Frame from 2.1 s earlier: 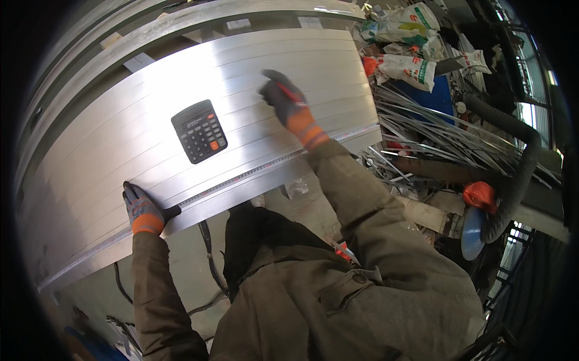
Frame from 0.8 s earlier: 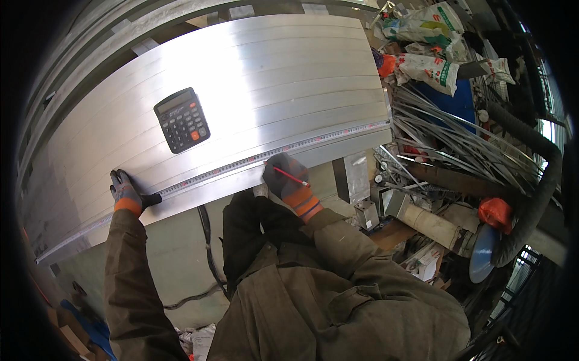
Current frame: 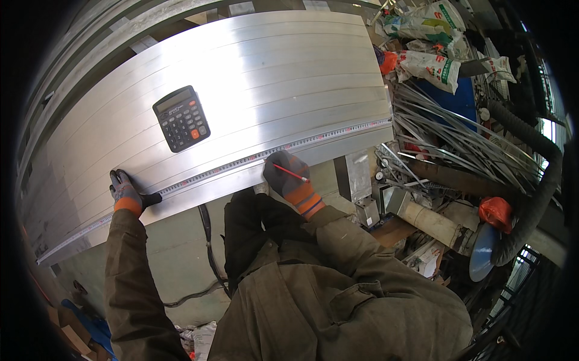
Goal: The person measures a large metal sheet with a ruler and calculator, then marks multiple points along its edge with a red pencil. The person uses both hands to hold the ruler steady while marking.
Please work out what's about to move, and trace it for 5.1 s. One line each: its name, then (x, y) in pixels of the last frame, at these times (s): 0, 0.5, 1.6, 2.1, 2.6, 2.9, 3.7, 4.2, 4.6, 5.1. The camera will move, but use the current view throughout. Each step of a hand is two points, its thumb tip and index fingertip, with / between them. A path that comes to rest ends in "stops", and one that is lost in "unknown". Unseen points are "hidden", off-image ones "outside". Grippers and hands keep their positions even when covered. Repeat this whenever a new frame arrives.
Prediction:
red pencil: (288, 171) (289, 170) (223, 160) (254, 187) (259, 189) (265, 192) (261, 191) (273, 185) (266, 181) (266, 180)
right hand: (269, 164)/(271, 162) (269, 164)/(272, 164) (222, 158)/(213, 132) (235, 171)/(233, 159) (242, 176)/(244, 169) (243, 179)/(244, 172) (241, 180)/(244, 178) (251, 170)/(252, 169) (245, 169)/(247, 169) (245, 170)/(248, 170)

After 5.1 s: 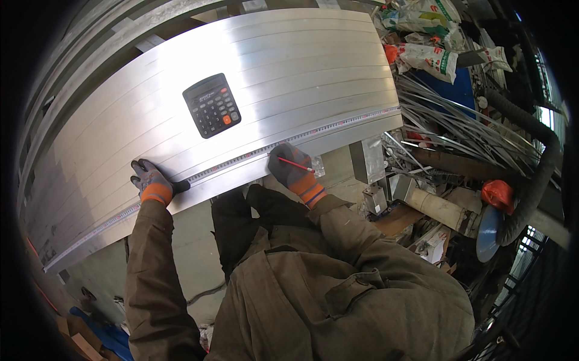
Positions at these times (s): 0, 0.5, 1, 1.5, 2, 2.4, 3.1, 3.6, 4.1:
red pencil: (293, 163) (292, 163) (293, 162) (299, 160) (251, 146) (274, 177) (277, 182) (276, 180) (274, 178)
right hand: (273, 155)/(275, 155) (272, 155)/(274, 154) (272, 156)/(275, 155) (274, 153)/(277, 151) (246, 134)/(240, 122) (252, 163)/(246, 149) (254, 172)/(256, 167) (253, 169)/(255, 166) (252, 168)/(255, 165)

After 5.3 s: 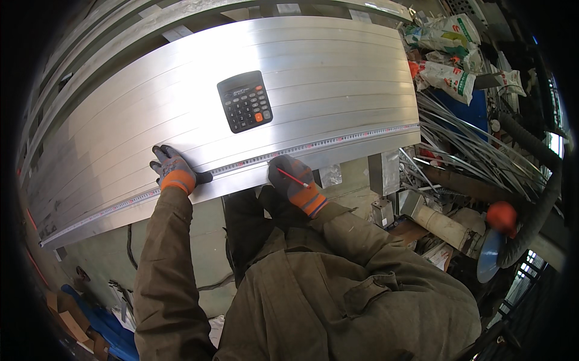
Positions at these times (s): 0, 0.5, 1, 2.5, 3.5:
red pencil: (290, 177) (291, 176) (291, 174) (272, 238) (271, 199)
right hand: (272, 170)/(274, 166) (271, 169)/(273, 165) (272, 168)/(274, 166) (269, 253)/(255, 250) (253, 195)/(250, 185)

